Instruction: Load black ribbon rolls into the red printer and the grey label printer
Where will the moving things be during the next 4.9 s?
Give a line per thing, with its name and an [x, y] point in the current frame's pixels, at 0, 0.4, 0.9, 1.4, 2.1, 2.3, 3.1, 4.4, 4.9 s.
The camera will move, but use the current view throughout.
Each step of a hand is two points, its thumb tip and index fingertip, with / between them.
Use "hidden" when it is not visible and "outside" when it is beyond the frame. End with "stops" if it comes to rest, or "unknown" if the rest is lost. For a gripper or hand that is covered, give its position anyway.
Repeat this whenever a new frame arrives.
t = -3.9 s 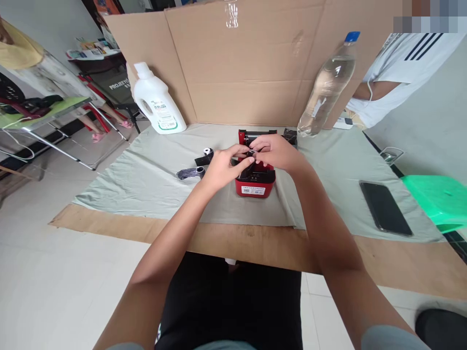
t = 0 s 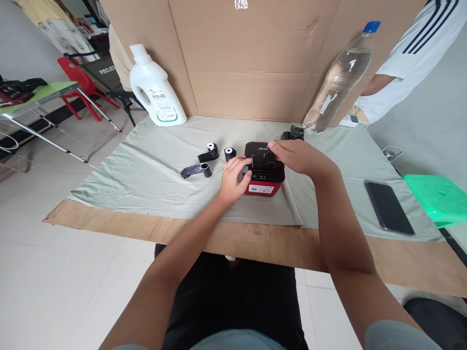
red printer: [263, 170] [263, 171] [261, 143] [262, 138] [263, 132] stops
grey label printer: [293, 136] [293, 136] [293, 136] [295, 131] [291, 149] [293, 145] [276, 157] [265, 174] [266, 178]
left hand: [250, 170]/[253, 162] [250, 172]/[245, 155] unknown
right hand: [271, 142]/[277, 163] [281, 170]/[284, 157] [263, 157]/[269, 142] [274, 145]/[283, 133] [283, 170]/[308, 156] [284, 170]/[309, 156] [268, 176]/[294, 154] [254, 186]/[276, 166] [270, 173]/[278, 165]

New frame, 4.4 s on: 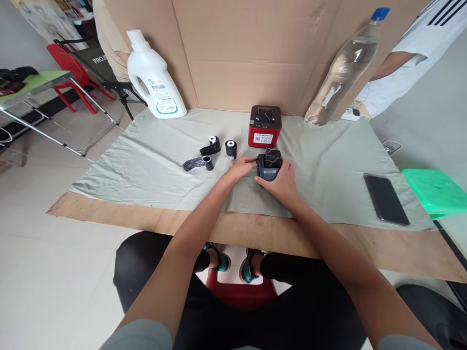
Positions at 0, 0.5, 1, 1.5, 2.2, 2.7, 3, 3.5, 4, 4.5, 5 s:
black ribbon roll: hidden hidden hidden hidden [273, 161] [268, 161] [267, 159] [227, 160] [225, 157] [232, 156] [220, 157]
left hand: [256, 164]/[261, 160] [257, 164]/[261, 161] [257, 168]/[269, 168] [258, 168]/[266, 176] [257, 169]/[268, 167] [239, 197]/[256, 195] [242, 200]/[257, 200] [221, 159]/[224, 161] [223, 161]/[221, 151] [226, 170]/[223, 157] [227, 173]/[214, 141]
right hand: [256, 179]/[278, 159] [272, 166]/[280, 158] [292, 158]/[285, 156] [289, 156]/[278, 152] [279, 158]/[274, 162] [274, 167]/[269, 163] [276, 163]/[273, 159] [223, 170]/[227, 160] [222, 158]/[223, 152] [226, 155]/[227, 146] [227, 160]/[233, 161]

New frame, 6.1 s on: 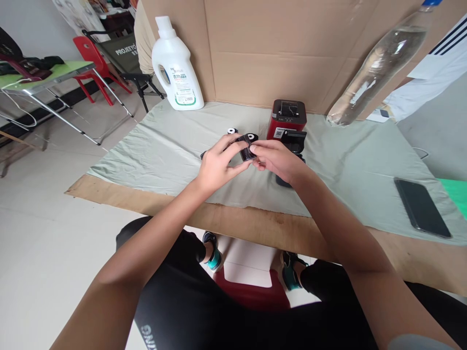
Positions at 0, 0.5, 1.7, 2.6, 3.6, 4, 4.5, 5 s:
black ribbon roll: [232, 133] [232, 133] [232, 133] [234, 136] [304, 156] [302, 152] [301, 150] [293, 155]
black ribbon roll: [247, 149] [243, 149] [251, 128] hidden [253, 128] stops
left hand: [252, 161]/[249, 145] [252, 165]/[249, 154] [206, 146]/[210, 140] [205, 141]/[208, 136] [286, 213]/[297, 187] [288, 219]/[297, 190] [287, 222]/[293, 202] [292, 226]/[296, 203]
right hand: [246, 149]/[253, 157] [241, 160]/[246, 162] [253, 129]/[252, 125] [236, 138]/[232, 135] [311, 154]/[310, 156] [303, 151]/[307, 150] [304, 149]/[307, 148] [298, 154]/[297, 151]

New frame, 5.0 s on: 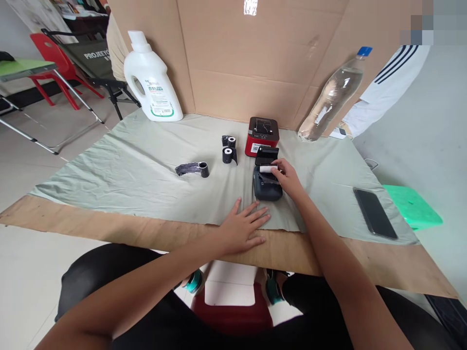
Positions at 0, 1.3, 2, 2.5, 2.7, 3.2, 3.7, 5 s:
grey label printer: [267, 182] [267, 181] [268, 183] [268, 182] [267, 183] [268, 183] [268, 183] [298, 148]
left hand: [268, 240]/[272, 216] [258, 188]/[257, 176] [266, 180]/[270, 172] [258, 181]/[259, 163] [257, 173]/[260, 168] [258, 174]/[259, 164] [259, 175]/[259, 165] [258, 184]/[263, 170]
right hand: [272, 168]/[272, 165] [274, 167]/[279, 160] [276, 173]/[275, 160] [276, 174]/[273, 157] [275, 174]/[272, 156] [276, 176]/[275, 156] [275, 174]/[273, 162] [284, 160]/[311, 144]

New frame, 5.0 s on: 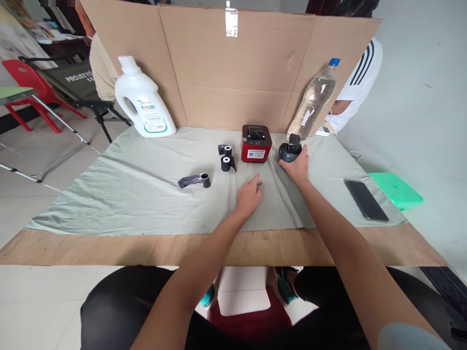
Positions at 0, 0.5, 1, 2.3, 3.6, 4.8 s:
red printer: [256, 143] [256, 143] [257, 143] [266, 177] [265, 178] [267, 175]
left hand: [259, 188]/[261, 174] [258, 187]/[258, 174] [247, 151]/[239, 135] [250, 203]/[248, 172] [240, 199]/[247, 173] [237, 198]/[248, 176]
right hand: [279, 162]/[302, 146] [273, 148]/[287, 135] [257, 155]/[270, 138] [270, 195]/[281, 169] [273, 191]/[276, 169] [273, 181]/[270, 159]

